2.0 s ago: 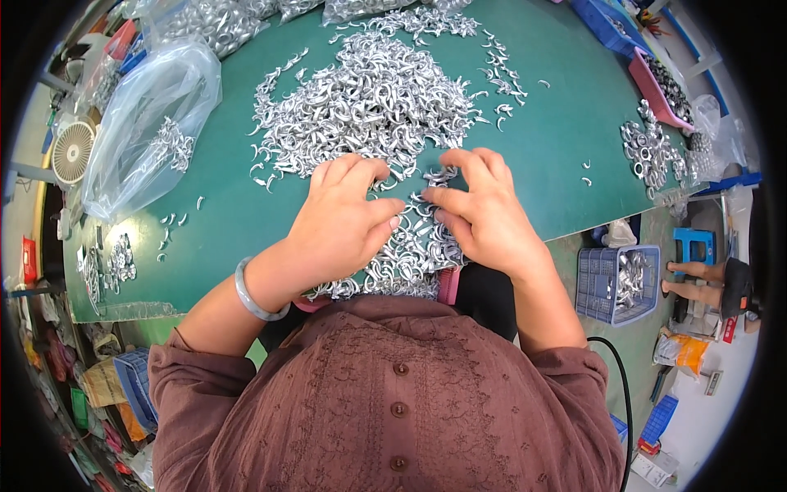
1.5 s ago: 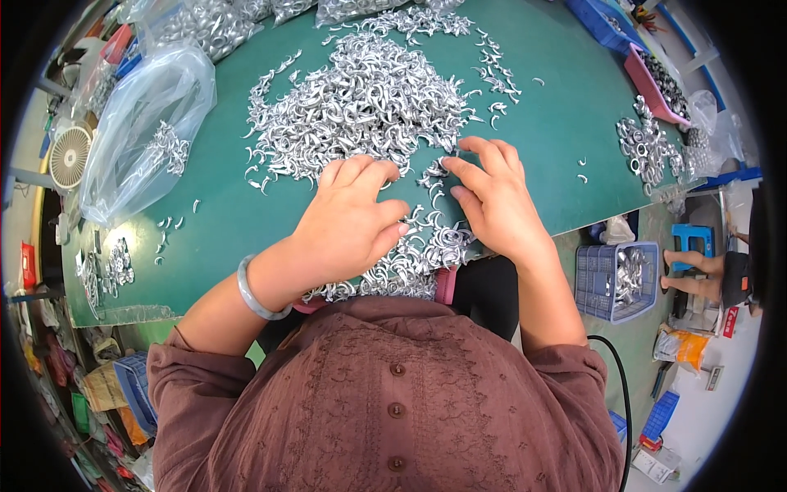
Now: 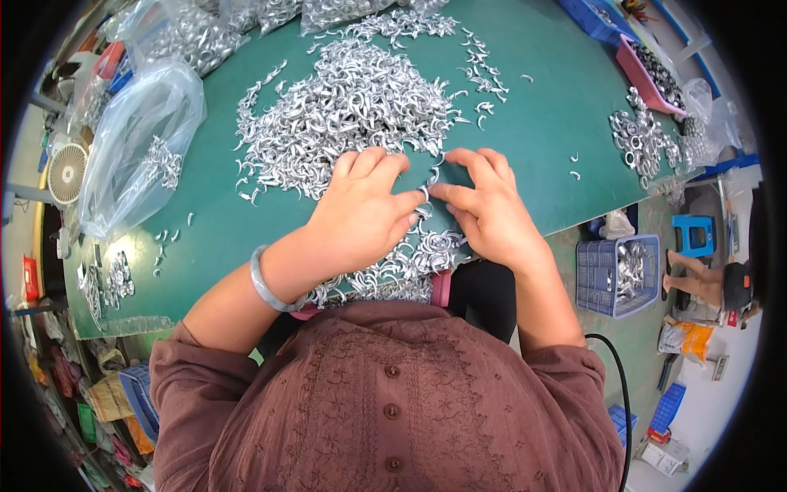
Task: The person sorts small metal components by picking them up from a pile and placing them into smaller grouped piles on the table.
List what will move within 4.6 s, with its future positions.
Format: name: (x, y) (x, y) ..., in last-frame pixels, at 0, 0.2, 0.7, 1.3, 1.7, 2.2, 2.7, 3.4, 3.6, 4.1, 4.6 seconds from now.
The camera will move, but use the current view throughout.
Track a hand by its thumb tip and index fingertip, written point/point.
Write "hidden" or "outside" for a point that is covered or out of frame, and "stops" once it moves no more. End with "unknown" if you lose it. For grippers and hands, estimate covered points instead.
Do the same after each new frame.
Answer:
small heap of curved metal parts: (412, 261) (412, 261) (412, 261) (412, 261) (412, 261) (412, 261) (412, 261) (386, 254) (376, 257) (368, 263) (368, 263)
left hand: (406, 217)/(420, 194) (408, 217)/(422, 194) (408, 224)/(413, 204) (369, 217)/(383, 197) (365, 209)/(377, 188) (364, 210)/(372, 192) (363, 216)/(378, 197) (345, 251)/(359, 225) (339, 270)/(346, 234) (336, 231)/(339, 192) (309, 240)/(319, 222)
right hand: (455, 205)/(439, 186) (459, 194)/(444, 172) (453, 176)/(441, 155) (442, 197)/(427, 179) (445, 187)/(429, 171) (455, 185)/(427, 175) (446, 189)/(425, 184) (436, 218)/(425, 191) (412, 263)/(405, 213) (369, 234)/(362, 197) (411, 202)/(379, 193)

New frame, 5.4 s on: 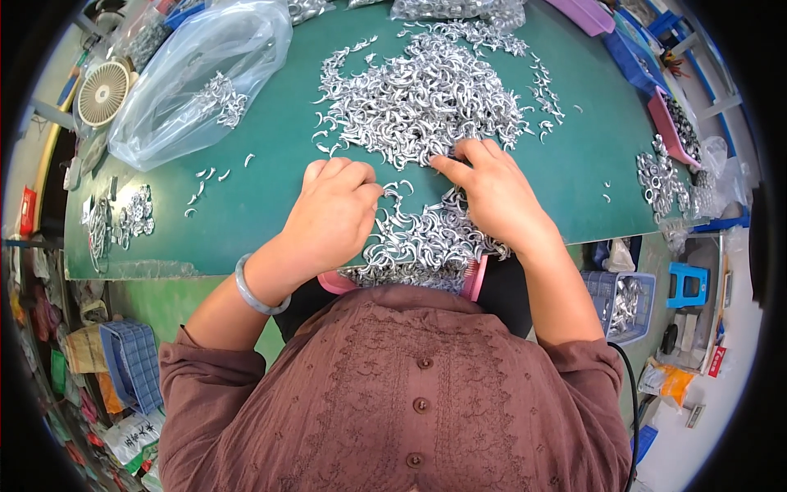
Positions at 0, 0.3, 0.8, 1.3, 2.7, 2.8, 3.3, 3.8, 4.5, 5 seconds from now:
left hand: (366, 207)/(382, 191) (363, 208)/(384, 190) (376, 207)/(407, 186) (396, 203)/(434, 182) (399, 207)/(435, 200) (394, 198)/(429, 183) (395, 189)/(426, 170) (390, 194)/(421, 178) (402, 190)/(432, 182) (392, 198)/(425, 190)
right hand: (472, 185)/(439, 160) (489, 195)/(467, 178) (486, 192)/(455, 174) (499, 190)/(472, 176) (497, 178)/(483, 160) (480, 177)/(468, 156) (468, 175)/(450, 156) (467, 177)/(467, 166) (488, 176)/(485, 168) (497, 195)/(480, 182)

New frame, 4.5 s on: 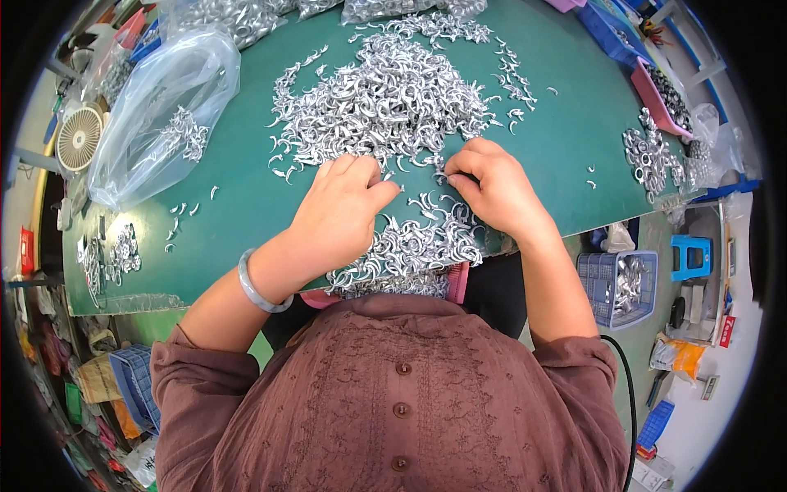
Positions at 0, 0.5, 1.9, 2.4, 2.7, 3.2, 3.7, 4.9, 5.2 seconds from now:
small heap of curved metal parts: (412, 247) (412, 247) (412, 247) (409, 249) (407, 262) (418, 265) hidden hidden hidden
left hand: (364, 204)/(394, 191) (354, 214)/(386, 201) (336, 220)/(368, 198) (401, 271)/(398, 209) (391, 281)/(398, 230) (386, 288)/(399, 249) (354, 211)/(372, 183) (376, 204)/(412, 185) (372, 203)/(406, 187)
right hand: (455, 177)/(452, 169) (467, 196)/(447, 185) (451, 196)/(428, 183) (417, 260)/(412, 214) (417, 271)/(406, 240) (381, 205)/(361, 178) (435, 212)/(421, 195) (480, 186)/(476, 180) (475, 202)/(469, 194)

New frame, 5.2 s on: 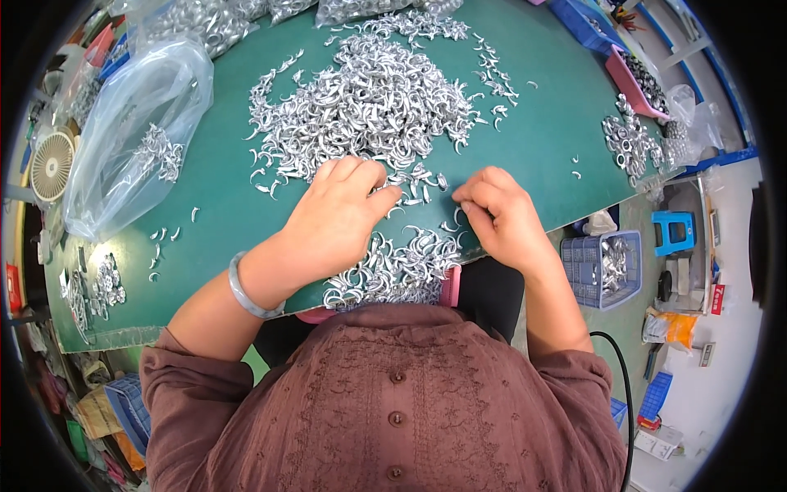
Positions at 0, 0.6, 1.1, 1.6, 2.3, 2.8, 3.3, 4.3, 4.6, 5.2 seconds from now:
left hand: (362, 212)/(396, 193) (352, 206)/(382, 193) (350, 206)/(378, 196) (342, 194)/(371, 184) (343, 199)/(366, 195) (341, 192)/(363, 187) (338, 194)/(356, 191) (339, 202)/(344, 197) (350, 218)/(351, 210) (327, 193)/(331, 185)
right hand: (466, 204)/(459, 195) (440, 185)/(436, 175) (468, 189)/(469, 180) (477, 186)/(461, 172) (433, 202)/(413, 191) (409, 209)/(407, 190) (386, 208)/(383, 193) (401, 203)/(399, 197) (404, 205)/(390, 196) (390, 208)/(369, 198)

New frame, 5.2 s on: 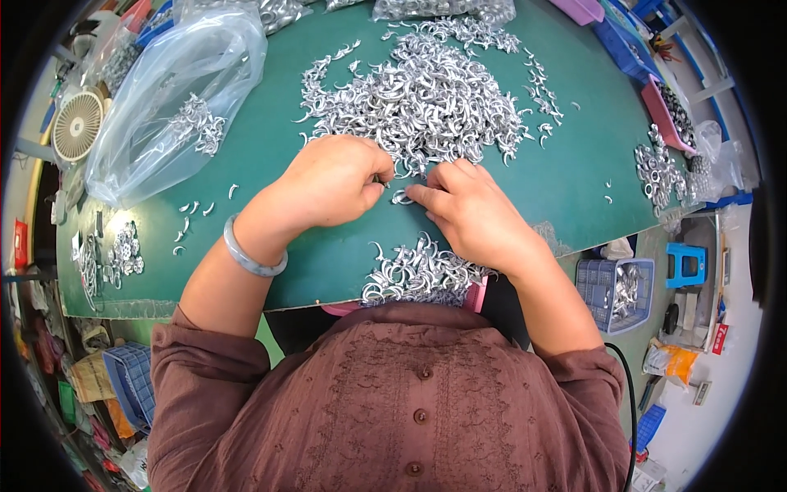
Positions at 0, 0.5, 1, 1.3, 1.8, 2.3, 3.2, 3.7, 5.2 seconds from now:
small heap of curved metal parts: (421, 272) (421, 272) (421, 272) (421, 272) (421, 272) (421, 272) (421, 272) (421, 272) (434, 259)
curved silver metal piece: hidden hidden hidden hidden (422, 174) (370, 188) (228, 205) stops
left hand: (374, 186)/(379, 178) (373, 201)/(390, 192) (385, 196)/(402, 184) (389, 192)/(403, 180) (414, 178)/(407, 175) (357, 192)/(352, 187) (312, 218)/(317, 199) (380, 215)/(403, 197) (396, 230)/(415, 213)
right hand: (435, 208)/(415, 196) (462, 201)/(435, 181) (463, 194)/(450, 186) (431, 183)/(434, 174) (443, 180)/(437, 178) (414, 182)/(408, 165) (454, 198)/(445, 191) (461, 190)/(435, 172) (479, 214)/(462, 202)

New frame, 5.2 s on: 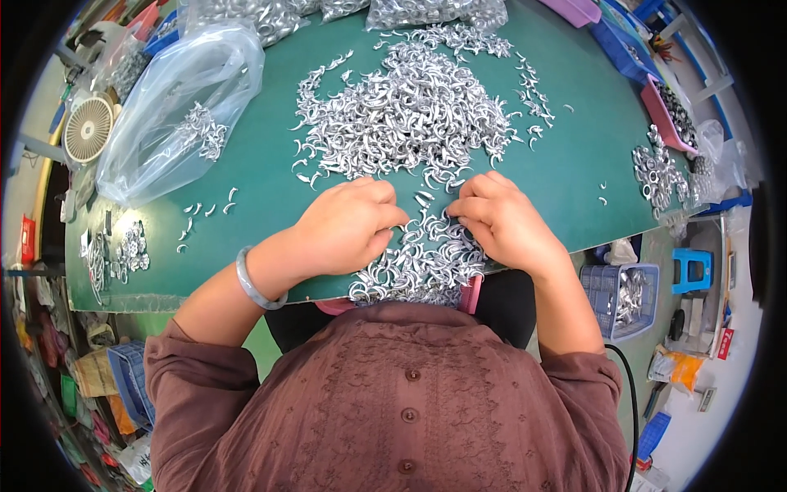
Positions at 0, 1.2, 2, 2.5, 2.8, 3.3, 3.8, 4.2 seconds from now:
left hand: (385, 233)/(404, 217) (395, 202)/(430, 184) (401, 193)/(424, 175) (399, 196)/(424, 178) (392, 199)/(420, 181) (383, 214)/(413, 196) (395, 200)/(425, 182) (391, 212)/(425, 198)
right hand: (467, 218)/(450, 206) (478, 201)/(453, 182) (486, 186)/(465, 168) (475, 191)/(469, 174) (480, 190)/(470, 170) (465, 191)/(463, 186) (441, 164)/(451, 164) (478, 183)/(481, 184)

